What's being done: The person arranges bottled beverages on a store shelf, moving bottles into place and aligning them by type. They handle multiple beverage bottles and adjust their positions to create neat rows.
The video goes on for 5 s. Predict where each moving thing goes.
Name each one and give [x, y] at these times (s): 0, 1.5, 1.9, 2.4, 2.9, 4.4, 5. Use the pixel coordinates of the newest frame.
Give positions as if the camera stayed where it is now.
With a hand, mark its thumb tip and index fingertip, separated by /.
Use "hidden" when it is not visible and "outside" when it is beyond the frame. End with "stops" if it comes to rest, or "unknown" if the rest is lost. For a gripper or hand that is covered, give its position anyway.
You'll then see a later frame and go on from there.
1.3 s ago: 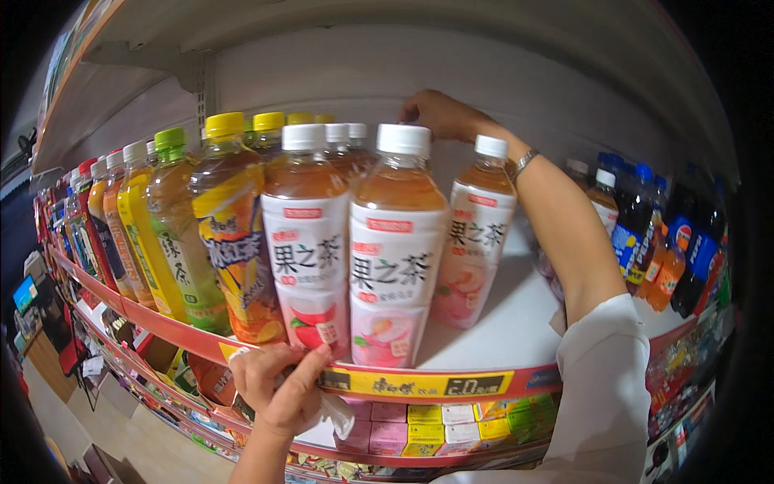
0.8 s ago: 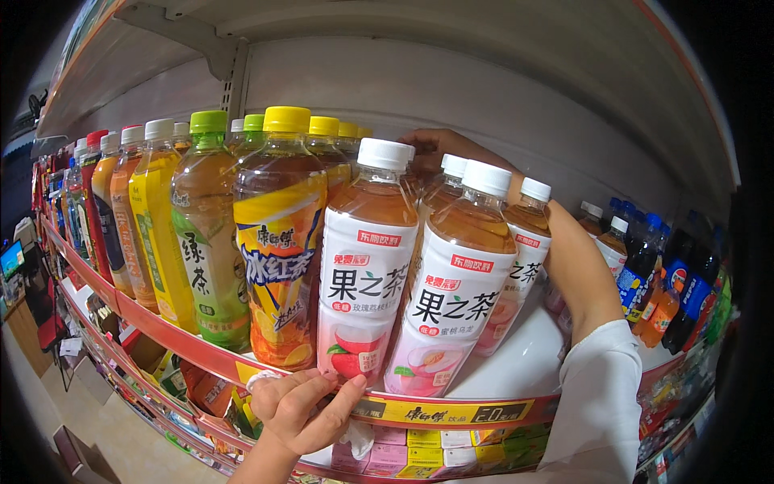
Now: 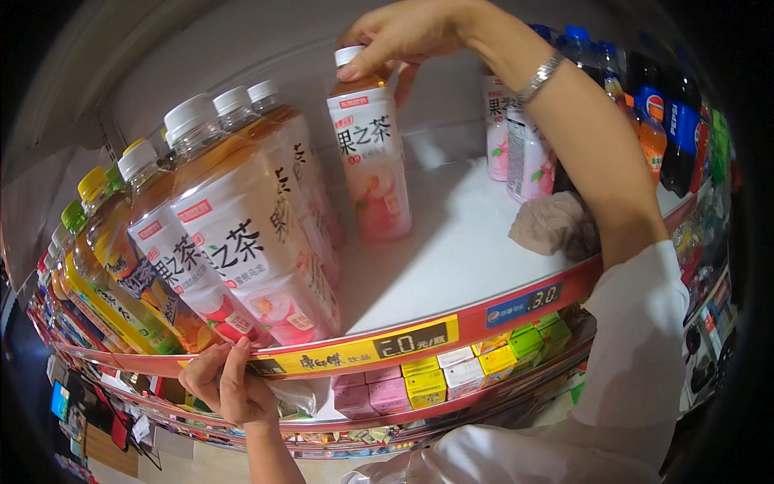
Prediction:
peach tea bottle: [369, 148] [322, 151] hidden hidden hidden hidden hidden
peach tea bottle: [530, 145] [523, 118] [422, 119] [355, 207] [334, 229] [337, 218] [337, 218]
peach tea bottle: [497, 127] [495, 126] [393, 129] hidden hidden hidden hidden
peach tea bottle: hidden hidden [504, 129] [504, 129] [504, 129] [504, 129] [492, 107]
left hand: [240, 364]/[234, 338] [243, 356]/[235, 328] [247, 347]/[245, 328] [245, 353]/[242, 325] [241, 351]/[241, 325] stops
right hand: [336, 82]/[342, 90] [489, 46]/[491, 37] [388, 42]/[396, 36] [290, 81]/[322, 78] [249, 90]/[301, 75] [304, 78]/[292, 80] [452, 38]/[460, 26]

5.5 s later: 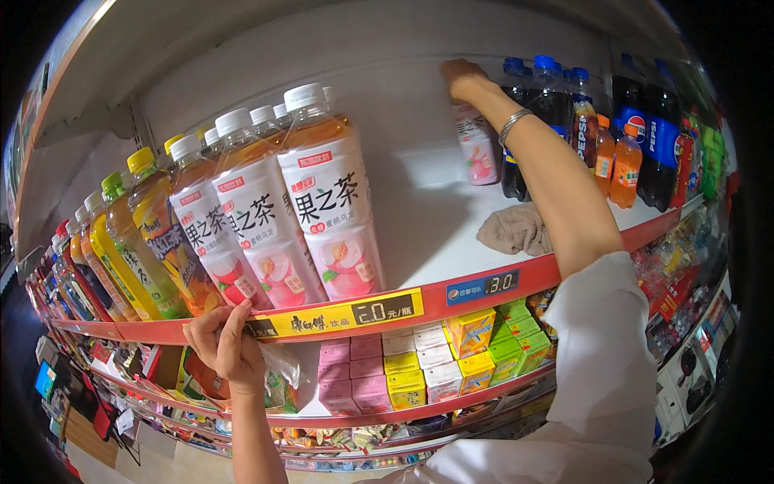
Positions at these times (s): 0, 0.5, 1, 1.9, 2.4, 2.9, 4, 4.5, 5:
peach tea bottle: [475, 136] [359, 152] [359, 164] hidden hidden hidden hidden hidden hidden
gray-brown cleaning cloth: [515, 230] [515, 230] [515, 230] [518, 230] [442, 246] [445, 223] [452, 185] [463, 243] [591, 210]
white wipe: [281, 363] [276, 365] [280, 367] [270, 373] [420, 341] [422, 347] stops
left hand: [238, 323]/[239, 299] [235, 326]/[235, 301] [238, 321]/[236, 299] [220, 327]/[226, 305] [385, 305]/[399, 277] [400, 299]/[412, 278] [399, 292]/[416, 275] [384, 302]/[401, 275] [380, 298]/[396, 276]
right hand: [454, 91]/[452, 81] [323, 99]/[322, 87] [319, 102]/[315, 92] [526, 236]/[508, 215] [451, 241]/[425, 237] [408, 213]/[384, 213] [455, 191]/[432, 178] [528, 242]/[488, 256] [619, 209]/[601, 207]

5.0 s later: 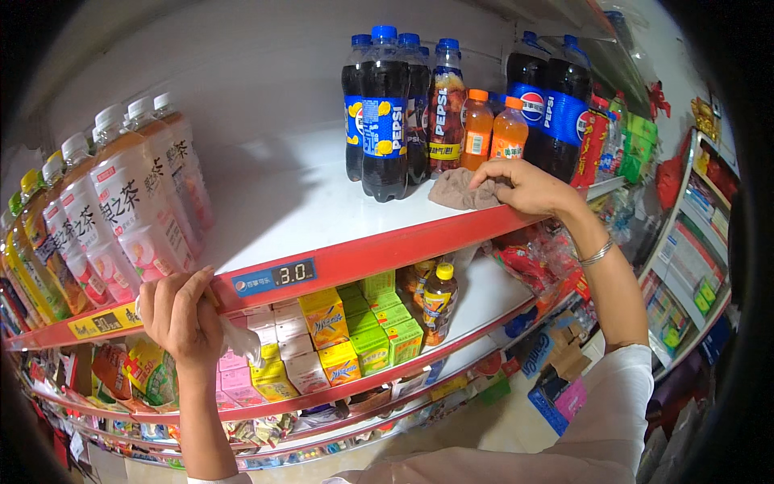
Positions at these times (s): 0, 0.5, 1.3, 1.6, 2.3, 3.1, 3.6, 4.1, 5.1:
white wipe: [242, 341] [218, 351] [162, 342] stops
lemon Pepsi bottle: [385, 117] [382, 117] [193, 176] [185, 177] [174, 179] [180, 175] stops
lemon Pepsi bottle: [356, 111] [356, 111] [356, 111] [356, 111] [356, 111] [356, 111] [356, 111] [370, 113] [287, 129]
left hand: [197, 291]/[204, 270] [151, 309]/[154, 275] [109, 298]/[113, 295] stops
right hand: [499, 188]/[474, 186] [357, 41]/[383, 26] [167, 54]/[171, 69] [153, 61]/[164, 76] [156, 72]/[161, 83] [146, 72]/[154, 82] [132, 55]/[187, 38] [347, 38]/[364, 24] [195, 58]/[187, 61]

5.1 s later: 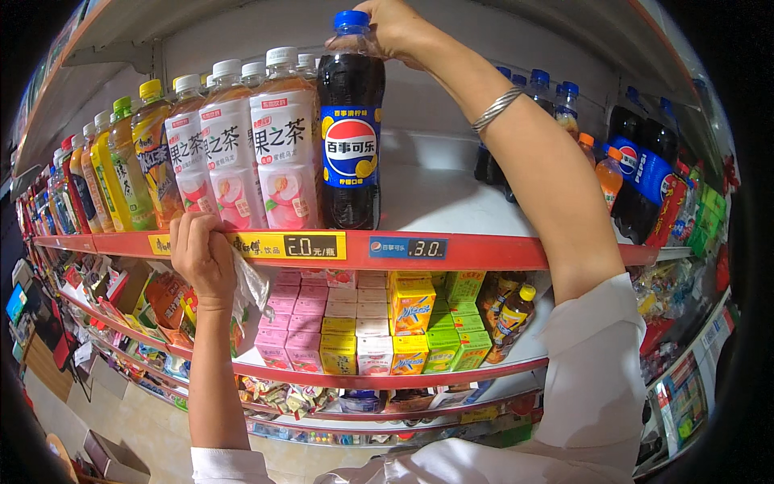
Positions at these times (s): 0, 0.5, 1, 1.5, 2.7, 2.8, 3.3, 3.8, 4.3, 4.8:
lemon Pepsi bottle: [429, 127] [375, 126] [375, 126] [375, 126] [375, 126] [375, 126] [375, 126] hidden hidden hidden
lemon Pepsi bottle: hidden [496, 128] [495, 127] [460, 112] [377, 118] [377, 118] [377, 118] hidden hidden hidden
blue-label Pepsi bottle: [528, 147] [528, 147] [528, 147] [528, 147] [528, 147] [528, 147] [497, 132] [412, 137] [408, 136] [423, 136]
right hand: [349, 39]/[341, 39] outside/[440, 18] [461, 68]/[474, 59] [453, 51]/[457, 42] [454, 34]/[460, 34] [500, 54]/[510, 48] [484, 53]/[489, 45] [391, 24]/[408, 28] [386, 15]/[404, 23] [511, 73]/[518, 66]

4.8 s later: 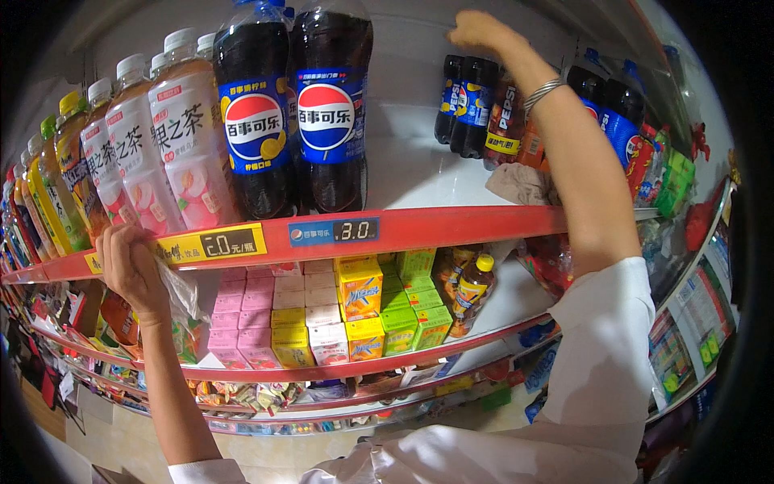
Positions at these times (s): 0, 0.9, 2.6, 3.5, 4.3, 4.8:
white wipe: [181, 292] [157, 304] [168, 304] [155, 318] [169, 305] [175, 295]
lemon Pepsi bottle: [474, 103] [335, 99] hidden [252, 106] hidden hidden
lemon Pepsi bottle: [450, 97] [450, 97] [450, 97] [354, 82] [321, 110] [324, 108]
left hand: [132, 245]/[136, 240] [111, 254]/[117, 249] [121, 249]/[124, 248] [105, 254]/[105, 254] [120, 243]/[123, 240] [123, 248]/[129, 244]
right hand: [446, 33]/[454, 27] [311, 6]/[325, 3] [349, 24]/[348, 24] [351, 3]/[354, 7] [273, 11]/[289, 17] [503, 40]/[512, 45]

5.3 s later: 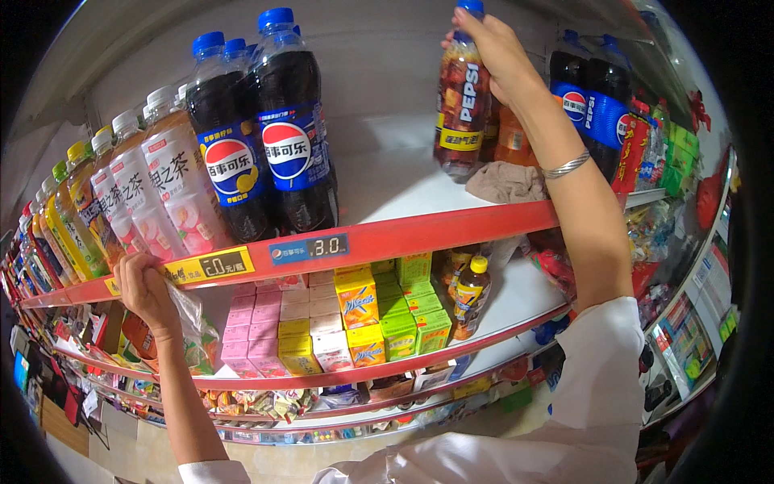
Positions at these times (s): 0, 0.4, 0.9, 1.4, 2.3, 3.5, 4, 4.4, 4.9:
white wipe: [189, 312] [193, 310] [186, 309] [284, 309] [310, 298] [301, 301] stops
Pepsi bottle with iced-cola label: [463, 99] [371, 122] [370, 139] [370, 120] stops
Pepsi bottle with iced-cola label: hidden hidden hidden [485, 106] [384, 108] [359, 126] stops
Pepsi bottle with iced-cola label: [466, 100] [466, 100] [466, 100] [466, 100] [466, 100] [438, 100] [359, 113] [358, 70] [360, 92]
left hand: [148, 267]/[151, 262] [149, 264]/[151, 260] [146, 259]/[149, 250] [242, 253]/[250, 235] [270, 249]/[280, 232] [245, 262]/[260, 249] stops
right hand: [459, 17]/[453, 28] [354, 2]/[350, 20] [350, 26]/[347, 57] [491, 50]/[501, 48] [328, 35]/[328, 42] [402, 44]/[411, 42] [295, 49]/[312, 47] [286, 45]/[287, 48] [296, 47]/[295, 42]

